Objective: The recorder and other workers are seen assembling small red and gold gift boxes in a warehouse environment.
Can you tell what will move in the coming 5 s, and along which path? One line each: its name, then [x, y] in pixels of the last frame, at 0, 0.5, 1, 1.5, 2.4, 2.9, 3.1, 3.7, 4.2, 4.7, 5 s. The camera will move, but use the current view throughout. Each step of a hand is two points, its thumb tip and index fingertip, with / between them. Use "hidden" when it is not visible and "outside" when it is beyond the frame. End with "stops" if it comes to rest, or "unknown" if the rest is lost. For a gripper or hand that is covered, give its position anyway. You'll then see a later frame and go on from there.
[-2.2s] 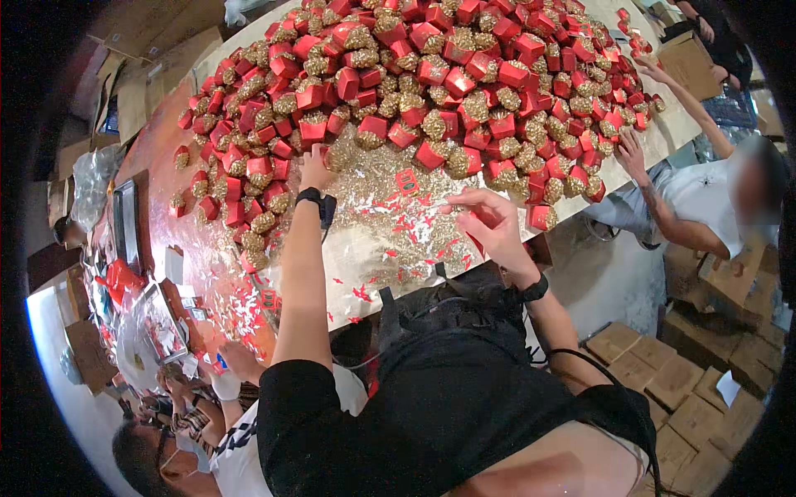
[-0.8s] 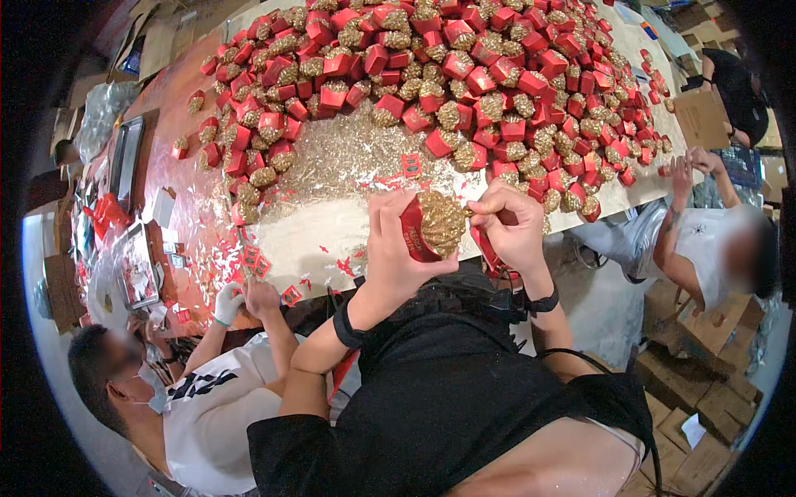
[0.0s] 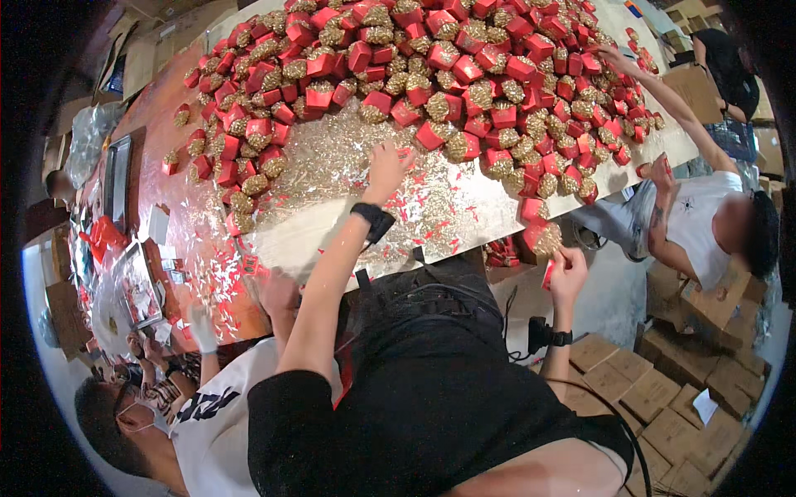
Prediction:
red and gold gift box: [374, 107] [374, 107] [374, 107] [381, 104] [396, 191] [410, 200] [415, 196] [421, 206] [535, 248] hidden hidden
red paper tag: [405, 155] [447, 186] [420, 201] [466, 193] [438, 147] [443, 157] [451, 157] [442, 152] [559, 229] hidden hidden
red paper tag: hidden [296, 229] [296, 229] [296, 229] [296, 229] [296, 229] [296, 229] [296, 229] [294, 228] [355, 208] [399, 190]
left hand: [412, 157]/[392, 144] [433, 182]/[425, 180] [401, 195]/[396, 196] [391, 121]/[371, 91] [394, 187]/[384, 171] [408, 194]/[397, 174] [416, 191]/[401, 170] [440, 209]/[407, 181] [291, 220]/[275, 215] [352, 214]/[348, 200] [411, 198]/[399, 171]
right hand: [558, 252]/[561, 251] [473, 209]/[485, 181] [433, 220]/[437, 237] [463, 212]/[451, 212] [433, 173]/[429, 163] [446, 185]/[444, 174] [451, 179]/[454, 173] [453, 173]/[457, 175] [554, 252]/[555, 246] [458, 232]/[458, 218] [416, 211]/[406, 194]

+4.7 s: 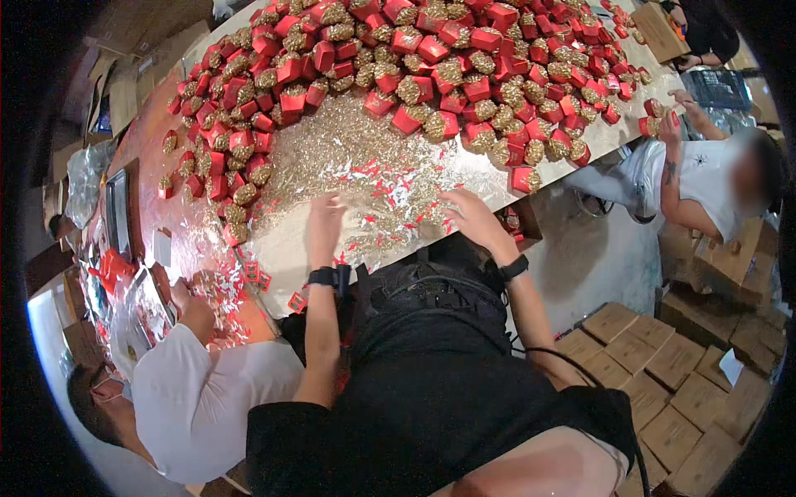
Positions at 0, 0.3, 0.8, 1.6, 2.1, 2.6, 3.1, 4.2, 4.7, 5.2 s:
red and gold gift box: hidden hidden hidden [392, 154] [394, 200] [419, 226] [546, 220] hidden hidden hidden
red paper tag: [342, 203] [372, 174] [479, 144] [458, 139] [428, 178] [457, 203] hidden hidden hidden hidden
red and gold gift box: [378, 103] [378, 103] [378, 103] [378, 103] [378, 103] [378, 103] [378, 103] [378, 103] [379, 104] [386, 153]
red paper tag: hidden hidden hidden [297, 300] [297, 300] [297, 300] hidden [408, 179] [461, 146] [450, 110]
left hand: [341, 208]/[335, 196] [389, 182]/[375, 158] [409, 109]/[402, 119] [410, 157]/[387, 133] [415, 206]/[383, 176] [435, 235]/[413, 204] [303, 266]/[292, 277] [401, 162]/[405, 138] [390, 117]/[368, 99] [405, 167]/[366, 134]
right hand: [446, 211]/[444, 197] [393, 193]/[379, 178] [456, 142]/[451, 137] [439, 145]/[434, 135] [410, 180]/[400, 170] [448, 202]/[434, 204] [566, 229]/[567, 224] [415, 197]/[400, 194] [460, 157]/[450, 153] [442, 126]/[434, 121]

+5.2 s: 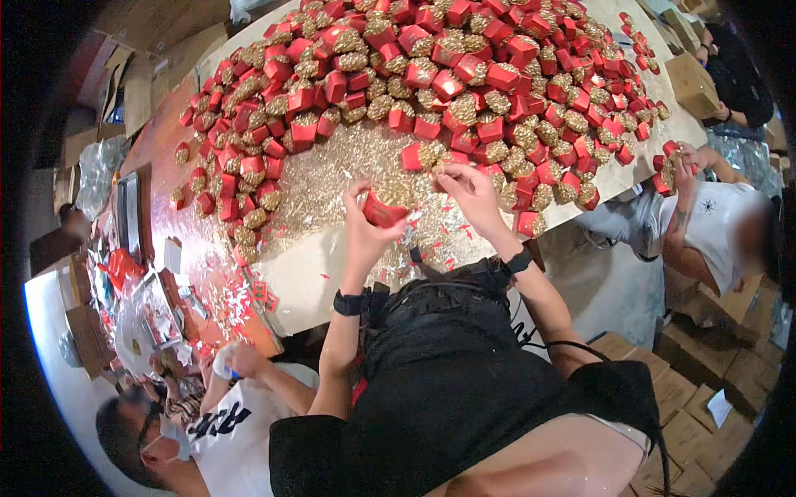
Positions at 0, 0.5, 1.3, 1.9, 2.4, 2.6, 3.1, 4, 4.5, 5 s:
red and gold gift box: [388, 204] [405, 246] [430, 273] [543, 270] [494, 268] hidden hidden hidden hidden hidden
red paper tag: [453, 165] [435, 199] [441, 256] [554, 283] hidden hidden hidden hidden hidden hidden
red and gold gift box: [420, 157] [420, 157] [420, 157] [420, 157] [420, 157] [420, 157] [420, 157] [417, 163] [394, 241] [392, 258]
red paper tag: hidden hidden [247, 312] [263, 292] [344, 241] [376, 245] [379, 244] [400, 254] [425, 265] [393, 298]
red paper tag: hidden hidden [257, 322] [302, 277] [335, 246] [362, 246] [368, 243] hidden hidden hidden
left hand: [405, 218]/[369, 183] [419, 265]/[383, 223] [428, 307]/[422, 257] [289, 252]/[261, 274] [383, 264]/[362, 239] [404, 278]/[399, 249] [401, 280]/[396, 255] [419, 179]/[407, 148] [410, 255]/[382, 212] [404, 270]/[382, 229]
right hand: [444, 180]/[437, 172] [431, 219]/[425, 211] [462, 250]/[455, 252] [555, 272]/[556, 270] [493, 277]/[494, 278] [456, 247]/[458, 242] [390, 240]/[385, 238] [394, 239]/[393, 230] [438, 216]/[435, 206] [422, 235]/[421, 233]

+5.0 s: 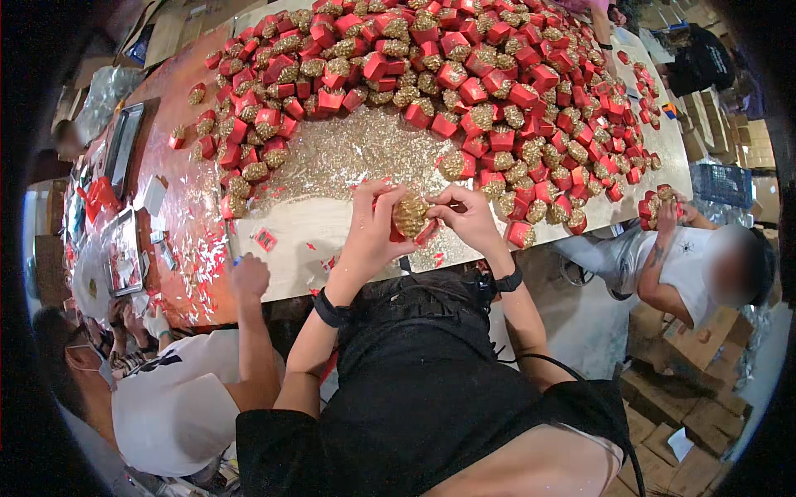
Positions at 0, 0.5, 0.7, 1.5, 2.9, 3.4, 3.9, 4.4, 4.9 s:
red and gold gift box: [409, 217] [406, 233] [408, 241] [418, 242] [434, 261] hidden hidden hidden hidden
red paper tag: [428, 231] [445, 232] [447, 238] hidden hidden hidden hidden hidden hidden
red and gold gift box: [458, 165] [458, 165] [458, 165] [458, 165] [458, 165] [458, 165] [458, 165] [460, 166] [438, 171]
red paper tag: [265, 240] [265, 240] [265, 240] [265, 240] [265, 240] [263, 247] [410, 219] [486, 204] [523, 192]
left hand: [410, 240]/[404, 189] [411, 257]/[411, 209] [416, 260]/[403, 210] [428, 260]/[423, 220] [435, 281]/[437, 225] [290, 220]/[275, 221] [406, 219]/[407, 200] [451, 180]/[459, 150] [443, 174]/[451, 173]
right hand: [435, 209]/[434, 207] [442, 229]/[441, 227] [441, 230]/[439, 225] [458, 226]/[454, 230] [484, 266]/[479, 255] [507, 306]/[511, 294] [403, 232]/[396, 220] [478, 206]/[476, 210] [494, 200]/[483, 193]

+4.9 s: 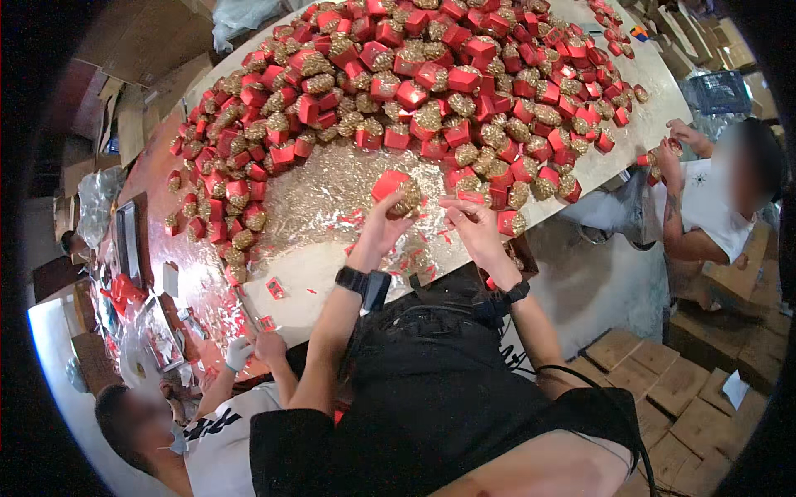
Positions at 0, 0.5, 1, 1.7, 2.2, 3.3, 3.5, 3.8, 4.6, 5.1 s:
red and gold gift box: [396, 193] [360, 222] [363, 251] [408, 272] [486, 274] hidden hidden hidden hidden hidden
red paper tag: [469, 199] [419, 206] [405, 230] [430, 268] [480, 299] hidden hidden hidden hidden hidden
red and gold gift box: hidden hidden hidden hidden hidden [428, 117] [428, 117] [410, 197] [364, 283] [379, 280]
red paper tag: [347, 261] [347, 261] [347, 261] [347, 261] [364, 245] [482, 220] [499, 190] [477, 171] [382, 218] [388, 217]
left hand: [402, 194]/[411, 189] [361, 223]/[355, 204] [375, 261]/[353, 229] [387, 280]/[372, 244] [373, 256]/[353, 236] [429, 137]/[414, 106] [437, 136]/[420, 107] [426, 213]/[412, 171] [382, 300]/[356, 255] [391, 295]/[363, 259]
right hand: [453, 208]/[442, 203] [402, 218]/[398, 207] [401, 234]/[395, 225] [451, 272]/[451, 271] [484, 282]/[485, 276] [489, 206]/[475, 202] [510, 199]/[497, 191] [485, 183]/[471, 177] [383, 246]/[380, 241] [391, 252]/[386, 252]

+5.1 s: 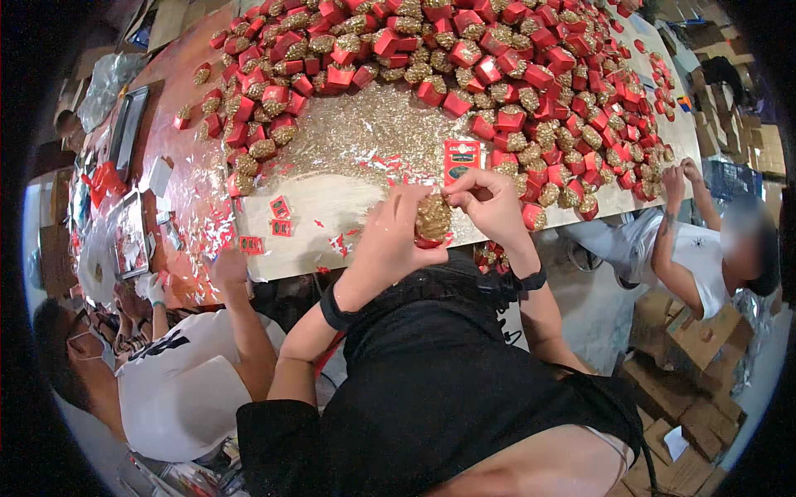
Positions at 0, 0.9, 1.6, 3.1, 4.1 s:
red and gold gift box: [432, 91] [432, 91] [432, 91] [439, 130] [432, 204]
red paper tag: [281, 227] [270, 224] [351, 212] [525, 151] [449, 171]
left hand: [436, 240]/[426, 192] [282, 225]/[277, 221] [336, 206]/[331, 193] [425, 131]/[420, 127] [437, 221]/[426, 188]
right hand: [450, 197]/[446, 195] [506, 270]/[509, 273] [654, 404]/[642, 392] [489, 179]/[479, 174] [458, 193]/[455, 193]

